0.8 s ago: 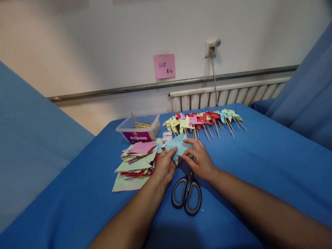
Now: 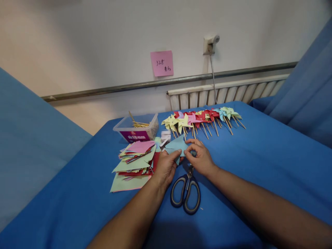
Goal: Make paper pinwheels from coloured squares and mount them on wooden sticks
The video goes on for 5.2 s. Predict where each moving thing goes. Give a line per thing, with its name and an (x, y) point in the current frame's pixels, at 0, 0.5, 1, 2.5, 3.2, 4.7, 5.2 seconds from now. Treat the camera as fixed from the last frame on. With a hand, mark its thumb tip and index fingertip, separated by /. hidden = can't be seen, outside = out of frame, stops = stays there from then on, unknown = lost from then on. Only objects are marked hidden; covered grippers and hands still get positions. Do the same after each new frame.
light blue pinwheel paper: (178, 147) (178, 147) (178, 147) (184, 152) (175, 149) (180, 150) (188, 161)
left hand: (183, 149)/(180, 145) (184, 150)/(180, 146) (184, 151)/(180, 146) (186, 154)/(181, 150) (178, 150)/(175, 145) (185, 153)/(178, 152) (187, 164)/(185, 155)
right hand: (186, 152)/(187, 155) (186, 152)/(187, 155) (185, 152)/(186, 156) (185, 150)/(187, 146) (181, 162)/(178, 159) (185, 153)/(187, 157) (186, 157)/(187, 146)

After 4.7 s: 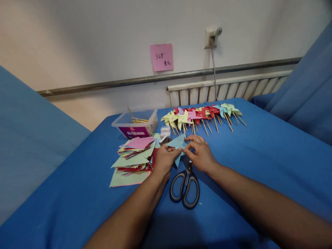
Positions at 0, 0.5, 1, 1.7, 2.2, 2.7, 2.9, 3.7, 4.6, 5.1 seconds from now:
light blue pinwheel paper: (179, 147) (187, 157) (187, 155) (185, 149) (176, 145) (177, 145) (179, 145) (180, 150) (181, 150) (185, 158)
left hand: (184, 149)/(177, 149) (186, 161)/(184, 151) (186, 157)/(183, 148) (185, 149)/(181, 145) (176, 145)/(173, 141) (179, 146)/(176, 143) (181, 146)/(175, 146) (184, 149)/(178, 143) (186, 150)/(179, 144) (187, 157)/(185, 148)
right hand: (184, 149)/(186, 154) (185, 153)/(186, 143) (184, 154)/(186, 147) (185, 145)/(189, 142) (186, 157)/(180, 148) (183, 153)/(182, 154) (185, 151)/(185, 153) (185, 152)/(187, 155) (187, 151)/(189, 155) (185, 152)/(187, 144)

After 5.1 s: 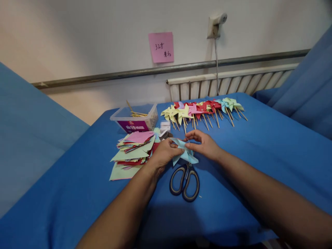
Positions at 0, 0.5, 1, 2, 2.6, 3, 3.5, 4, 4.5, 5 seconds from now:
light blue pinwheel paper: (185, 152) (187, 156) (185, 140) (176, 139) (180, 140) (181, 140) (182, 140) (182, 140) (182, 144) (184, 143)
left hand: (186, 152)/(184, 143) (187, 157)/(184, 145) (184, 142)/(180, 139) (176, 138)/(174, 136) (182, 141)/(179, 137) (183, 141)/(179, 137) (184, 141)/(179, 137) (184, 141)/(179, 139) (185, 146)/(182, 140) (189, 146)/(183, 140)
right hand: (185, 146)/(186, 138) (186, 156)/(184, 145) (187, 137)/(191, 134) (185, 152)/(178, 144) (184, 143)/(187, 146) (185, 143)/(187, 146) (185, 142)/(188, 146) (185, 142)/(187, 146) (184, 142)/(188, 134) (184, 143)/(187, 136)

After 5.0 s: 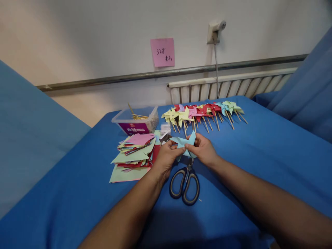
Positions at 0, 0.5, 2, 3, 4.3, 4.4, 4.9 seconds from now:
light blue pinwheel paper: (185, 145) (177, 138) (168, 135) (168, 135) (174, 137) stops
small open box of thumbtacks: (165, 137) hidden (175, 149) (175, 151) (178, 152) stops
left hand: (189, 149)/(183, 143) (177, 140)/(172, 139) (169, 136)/(165, 136) (169, 136)/(165, 136) (175, 140)/(170, 140) stops
right hand: (184, 146)/(188, 139) (188, 139)/(188, 133) (178, 149)/(177, 148) (178, 147)/(178, 150) (186, 161)/(188, 163) (188, 159)/(189, 161) (193, 156)/(192, 157)

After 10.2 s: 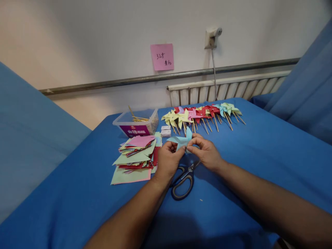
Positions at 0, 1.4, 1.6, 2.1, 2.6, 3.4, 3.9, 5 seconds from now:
light blue pinwheel paper: (183, 142) (184, 142) (185, 141) (187, 142) (187, 144) (186, 144) (187, 143) (179, 136)
right hand: (187, 147)/(188, 148) (188, 146)/(190, 142) (187, 146)/(191, 131) (187, 147)/(186, 146) (187, 147)/(186, 146) (188, 144)/(188, 146) (186, 145)/(187, 145) (183, 154)/(179, 140)

